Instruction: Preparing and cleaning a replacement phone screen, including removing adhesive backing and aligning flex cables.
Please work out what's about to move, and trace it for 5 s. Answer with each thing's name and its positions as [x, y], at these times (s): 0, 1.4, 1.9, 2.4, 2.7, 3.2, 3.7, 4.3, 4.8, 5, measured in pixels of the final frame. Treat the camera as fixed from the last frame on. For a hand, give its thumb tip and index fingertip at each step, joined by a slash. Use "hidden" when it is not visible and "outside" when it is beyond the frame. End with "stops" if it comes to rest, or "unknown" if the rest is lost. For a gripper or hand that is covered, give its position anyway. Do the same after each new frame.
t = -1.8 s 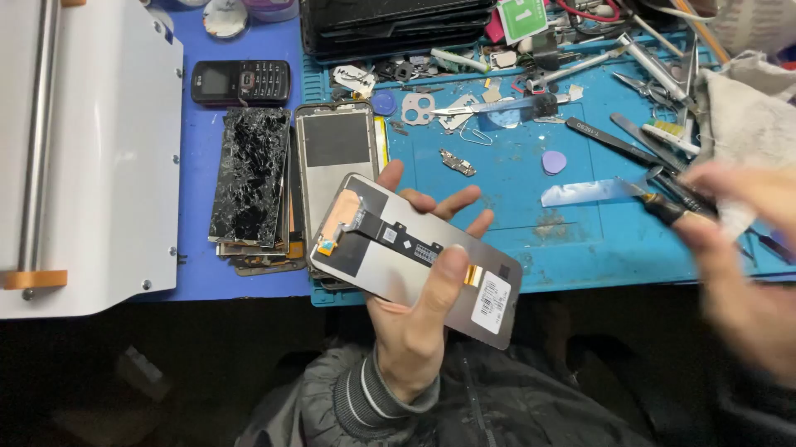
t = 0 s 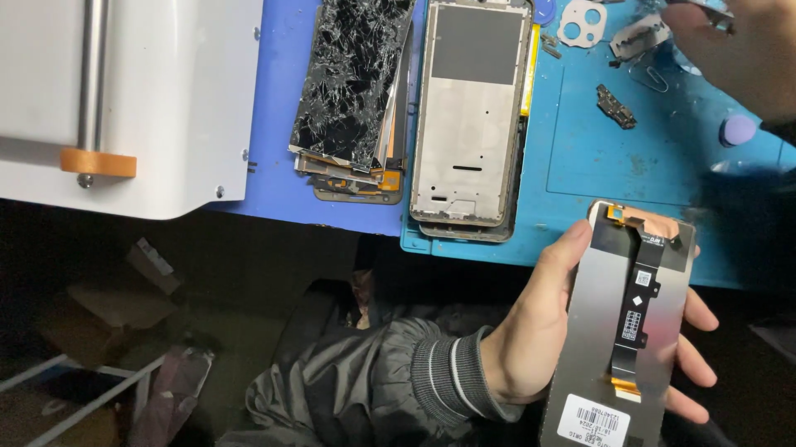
replacement phone screen: [622, 333] [628, 297] [663, 309] [665, 297] [673, 303] [673, 307] [672, 308] [656, 290] [631, 246] [626, 229]
black tweezers: [748, 115] [748, 115] [748, 115] [748, 115] [748, 115] outside outside stops
left hand: [587, 215]/[703, 282] [583, 178]/[710, 185] [630, 198]/[740, 200] [629, 195]/[732, 195] [636, 195]/[743, 203] [632, 202]/[743, 207] [637, 203]/[744, 211] [618, 185]/[732, 188] [599, 164]/[700, 175] [591, 150]/[692, 165]
right hand: [658, 23]/[656, 5] outside outside outside outside outside outside outside outside outside

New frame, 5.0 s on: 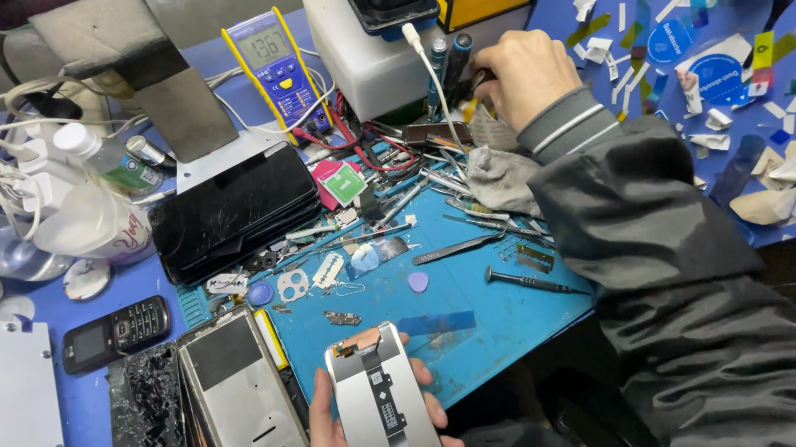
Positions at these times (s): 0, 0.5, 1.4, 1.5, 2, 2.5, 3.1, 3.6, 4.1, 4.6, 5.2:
replacement phone screen: [382, 397] [381, 395] [378, 399] [379, 401] [387, 405] [388, 403] [386, 404] [389, 412] [378, 440] [384, 431] [376, 436]
black and gold handled screwdriver: [479, 79] [491, 72] [471, 108] [475, 96] [437, 111] [445, 108] [444, 117] [430, 100] hidden hidden hidden
left hand: [320, 367]/[396, 327] [322, 368]/[398, 328] [317, 368]/[393, 327] [319, 366]/[395, 329] [323, 369]/[401, 328] [326, 368]/[406, 331] [321, 372]/[402, 330] [322, 375]/[404, 330] [297, 381]/[384, 335] [317, 380]/[390, 336] [306, 388]/[382, 358]
right hand: [488, 88]/[481, 71] [496, 79]/[493, 60] [483, 120]/[468, 95] [486, 100]/[468, 80] [469, 108]/[440, 95] [476, 101]/[452, 87] [481, 109]/[455, 95] [449, 96]/[444, 79] unknown

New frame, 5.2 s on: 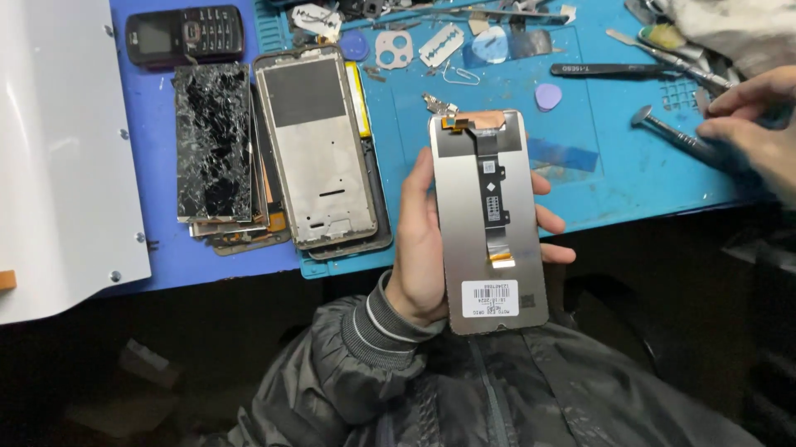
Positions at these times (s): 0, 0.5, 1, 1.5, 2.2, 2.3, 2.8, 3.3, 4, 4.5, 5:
replacement phone screen: [489, 222] [485, 214] [501, 223] [507, 228] [507, 225] [506, 225] [484, 227] [487, 227] [490, 227] [493, 227] [474, 199]
razor blade with yellow tape: [706, 104] [701, 94] [698, 104] [706, 104] [747, 78] [764, 61] [595, 196] [560, 237] hidden hidden [597, 186]
left hand: [425, 151]/[526, 144] [414, 138]/[528, 133] [434, 135]/[560, 153] [438, 140]/[563, 158] [440, 137]/[564, 145] [440, 136]/[571, 165] [414, 144]/[535, 157] [412, 143]/[542, 169] [415, 146]/[541, 159] [417, 148]/[540, 151] [383, 128]/[496, 107]
right hand: [700, 130]/[719, 104] [727, 101]/[767, 97] [690, 123]/[718, 131] [708, 121]/[729, 131] [754, 84]/[767, 78] [763, 73]/[770, 67] [603, 216]/[607, 191] [572, 258]/[576, 237] [602, 208]/[595, 183] [594, 202]/[612, 145] [625, 202]/[614, 174]

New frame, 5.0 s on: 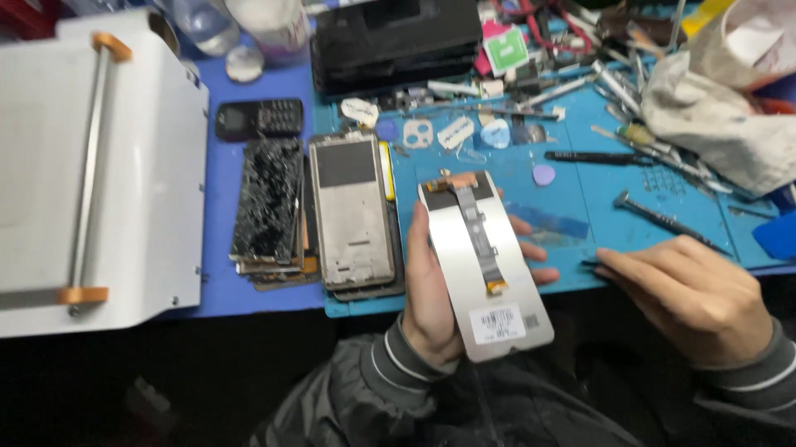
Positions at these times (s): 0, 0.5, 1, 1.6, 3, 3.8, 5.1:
replacement phone screen: [485, 264] [458, 237] [444, 219] [422, 200] [436, 214] [441, 218] [437, 223]
razor blade with yellow tape: [590, 262] [603, 263] [561, 272] [539, 277] [529, 285] [519, 290] [531, 283]
left hand: [415, 204]/[504, 194] [445, 199]/[482, 175] [358, 190]/[459, 137] [371, 209]/[451, 142] [394, 257]/[469, 170] [400, 242]/[463, 175] [394, 244]/[451, 177]
right hand: [619, 278]/[606, 253] [611, 267]/[613, 261] [565, 280]/[570, 272] [552, 280]/[570, 275] [534, 280]/[552, 274] [523, 286]/[546, 283] [536, 280]/[550, 280]

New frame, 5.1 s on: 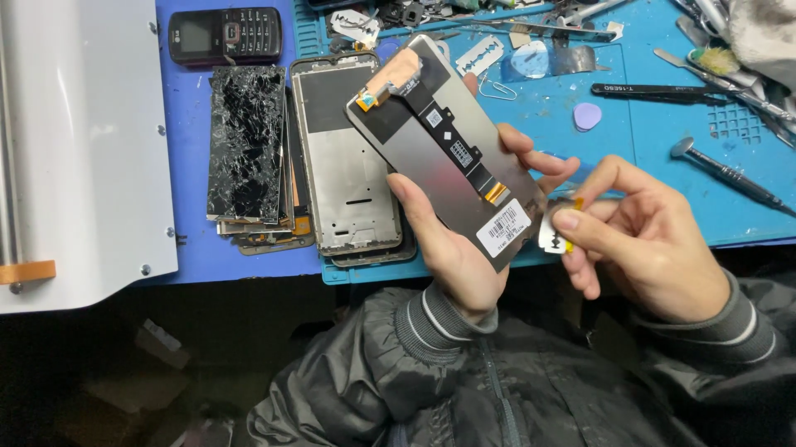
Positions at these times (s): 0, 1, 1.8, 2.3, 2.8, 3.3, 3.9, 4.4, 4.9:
replacement phone screen: [446, 151] [451, 147] [439, 156] [435, 158] [444, 169] [452, 180] [462, 181] [461, 175] [473, 149]
razor blade with yellow tape: [558, 226] [549, 222] [539, 232] [547, 222] [540, 237] [541, 242] [540, 242] [544, 232] [550, 224]
left hand: [390, 181]/[468, 84] [405, 187]/[509, 141] [390, 207]/[458, 90] [383, 210]/[452, 88] [401, 246]/[463, 100] [420, 265]/[472, 108] [436, 278]/[465, 119] [433, 269]/[483, 121] [425, 201]/[518, 109]
right hand: [566, 223]/[583, 222] [561, 210]/[580, 213] [548, 227]/[569, 224] [562, 215]/[563, 204] [550, 234]/[548, 214] [549, 236]/[546, 231] [549, 235]/[542, 231] [552, 225]/[543, 222] [555, 221]/[548, 202]

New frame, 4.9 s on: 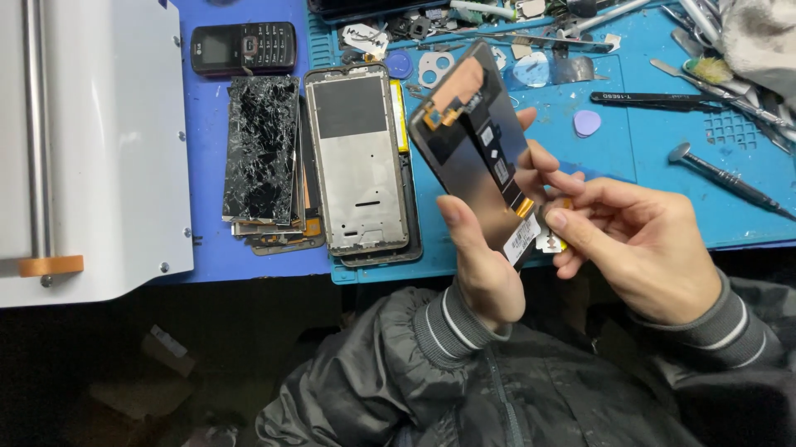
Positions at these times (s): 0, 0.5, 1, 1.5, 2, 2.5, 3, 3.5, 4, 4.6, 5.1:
replacement phone screen: [479, 155] [449, 187] [464, 193] [479, 173] [450, 173] [449, 194] [456, 188] [472, 178] [467, 186] [461, 174] [460, 183]
razor blade with yellow tape: [553, 228] [552, 237] [550, 239] [554, 228] [555, 230] [546, 246] [546, 244] [551, 239] [555, 233] [622, 193] hidden
left hand: [434, 204]/[521, 119] [417, 260]/[478, 127] [440, 278]/[508, 147] [443, 241]/[519, 126] [408, 223]/[480, 119] [417, 269]/[474, 134] [430, 266]/[489, 133] [431, 248]/[507, 126] [422, 219]/[503, 126] [425, 181]/[469, 96] [527, 188]/[458, 112]
right hand: [559, 226]/[551, 207] [560, 229]/[553, 225] [556, 232]/[548, 228] [555, 223]/[553, 220] [562, 220]/[556, 217] [555, 234]/[556, 239] [552, 235]/[543, 232] [553, 227]/[549, 226] [571, 220]/[562, 219] [629, 195]/[641, 174] [551, 221]/[555, 168]

